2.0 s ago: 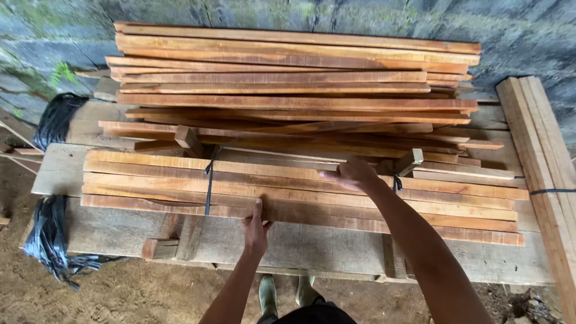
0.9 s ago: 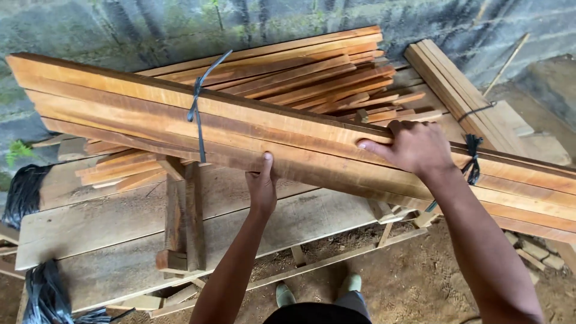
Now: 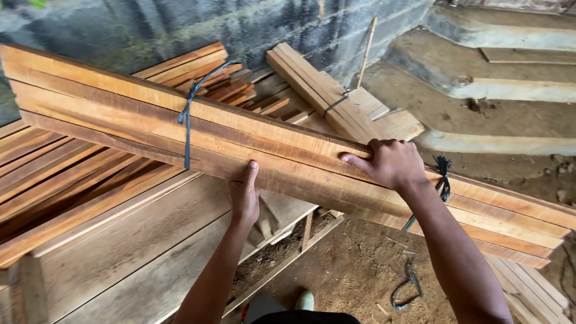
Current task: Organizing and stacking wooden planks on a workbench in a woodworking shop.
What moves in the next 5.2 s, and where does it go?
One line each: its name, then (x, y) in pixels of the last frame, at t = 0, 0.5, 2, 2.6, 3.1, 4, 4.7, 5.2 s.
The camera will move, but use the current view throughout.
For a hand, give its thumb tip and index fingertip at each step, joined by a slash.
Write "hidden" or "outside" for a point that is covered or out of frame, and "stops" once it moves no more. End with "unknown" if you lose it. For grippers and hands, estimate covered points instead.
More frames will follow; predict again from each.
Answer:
tied bundle of wooden planks: (292, 157) (326, 143) (354, 134) (343, 131) (348, 130) (347, 124) (345, 132) (353, 129)
left hand: (255, 170)/(242, 165) (291, 144)/(281, 143) (338, 105)/(320, 123) (316, 113)/(302, 124) (316, 120)/(310, 130) (325, 118)/(317, 130) (333, 135)/(318, 138) (323, 118)/(313, 113)
right hand: (346, 162)/(374, 159) (375, 144)/(396, 151) (383, 133)/(391, 154) (377, 135)/(387, 157) (387, 128)/(396, 151) (389, 131)/(398, 157) (388, 135)/(397, 153) (373, 124)/(381, 118)

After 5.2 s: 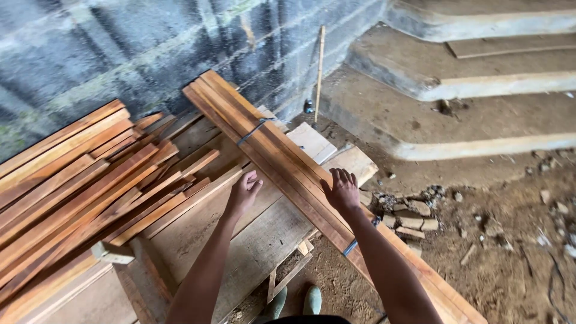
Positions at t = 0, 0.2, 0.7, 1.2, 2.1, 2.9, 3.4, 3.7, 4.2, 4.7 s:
tied bundle of wooden planks: (301, 184) (158, 123) stops
left hand: (261, 183)/(254, 173) (237, 191)/(229, 181) (181, 239)/(170, 222) outside outside outside outside outside outside outside
right hand: (321, 181)/(331, 170) (294, 181)/(304, 165) (237, 210)/(246, 182) (132, 290)/(139, 254) (62, 318)/(53, 285) outside/(47, 295) outside outside outside/(10, 303) outside/(0, 284)

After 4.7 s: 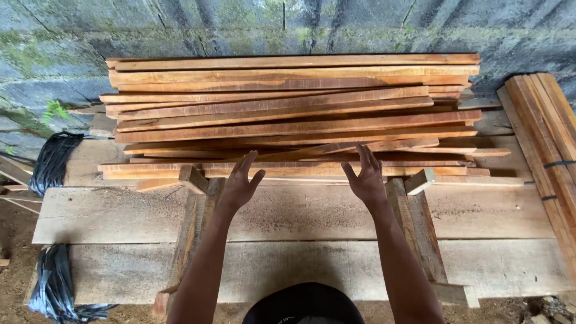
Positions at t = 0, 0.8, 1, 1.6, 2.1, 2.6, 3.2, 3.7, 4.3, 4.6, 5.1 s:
long yellowish wooden plank: (293, 76) (293, 76) (293, 76) (291, 80) (292, 81) (293, 87) (294, 109) (300, 136) (294, 180) (299, 198) (295, 206)
left hand: (263, 172)/(257, 153) (259, 123)/(258, 110) (254, 98)/(255, 86) (234, 83)/(230, 67) (231, 85)/(227, 72) (234, 92)/(230, 76) (225, 116)/(220, 103) (218, 140)/(215, 119) (206, 178)/(212, 173) (228, 209)/(221, 192) (226, 214)/(219, 199)
right hand: (343, 165)/(356, 145) (337, 118)/(345, 98) (340, 96)/(346, 76) (349, 85)/(352, 65) (354, 80)/(354, 66) (350, 87)/(354, 72) (355, 109)/(363, 96) (371, 140)/(383, 128) (393, 178)/(390, 176) (382, 204)/(392, 194) (382, 214)/(386, 204)

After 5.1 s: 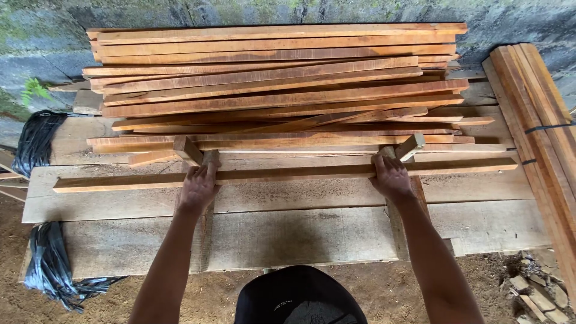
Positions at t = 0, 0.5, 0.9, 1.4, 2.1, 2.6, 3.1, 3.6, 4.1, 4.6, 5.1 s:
left hand: (224, 183)/(217, 167) (235, 187)/(223, 175) (245, 186)/(236, 173) (249, 185)/(237, 173) (259, 177)/(241, 174) (262, 174)/(244, 173) (293, 168)/(284, 165) (242, 173)/(228, 167) (244, 172)/(230, 168) (246, 169)/(233, 164) (249, 167)/(235, 163)
right hand: (371, 175)/(374, 164) (362, 180)/(368, 168) (354, 180)/(359, 165) (350, 181)/(355, 167) (340, 178)/(353, 170) (341, 171)/(354, 168) (296, 169)/(300, 168) (348, 171)/(357, 163) (345, 167)/(357, 164) (346, 159)/(361, 157) (347, 161)/(361, 161)

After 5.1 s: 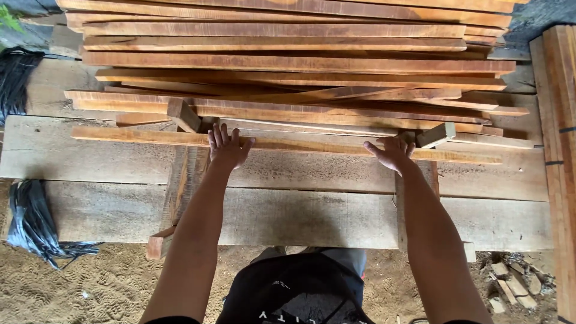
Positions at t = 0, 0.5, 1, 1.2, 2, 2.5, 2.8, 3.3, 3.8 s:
long reddish wooden plank: (279, 107) (279, 107) (279, 107) (279, 107) (279, 107) (290, 96) (294, 90) (307, 83) (306, 97)
left hand: (252, 139)/(237, 132) (253, 142)/(237, 133) (253, 139)/(238, 128) (252, 140)/(238, 130) (240, 116)/(232, 106) (238, 102)/(229, 94) (233, 102)/(225, 89) (229, 99)/(223, 76) (219, 93)/(207, 83)
right hand: (363, 141)/(377, 141) (369, 139)/(380, 142) (375, 133)/(379, 142) (374, 135)/(381, 143) (370, 122)/(378, 113) (354, 107)/(365, 100) (357, 104)/(370, 92) (368, 100)/(389, 84) (383, 106)/(401, 94)

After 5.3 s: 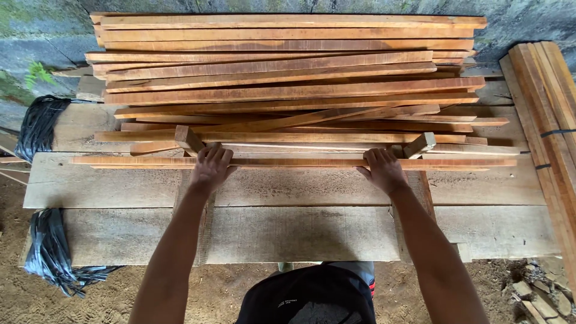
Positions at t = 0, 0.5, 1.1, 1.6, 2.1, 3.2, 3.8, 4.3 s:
left hand: (237, 167)/(229, 156) (248, 164)/(239, 154) (265, 172)/(253, 161) (296, 177)/(291, 165) (267, 171)/(259, 160) (255, 174)/(247, 161) (256, 148)/(254, 144) (262, 144)/(258, 128)
right hand: (357, 165)/(366, 157) (354, 165)/(359, 153) (343, 171)/(353, 161) (319, 175)/(325, 164) (350, 175)/(359, 160) (356, 153)/(371, 148) (358, 150)/(371, 134) (353, 144)/(359, 130)

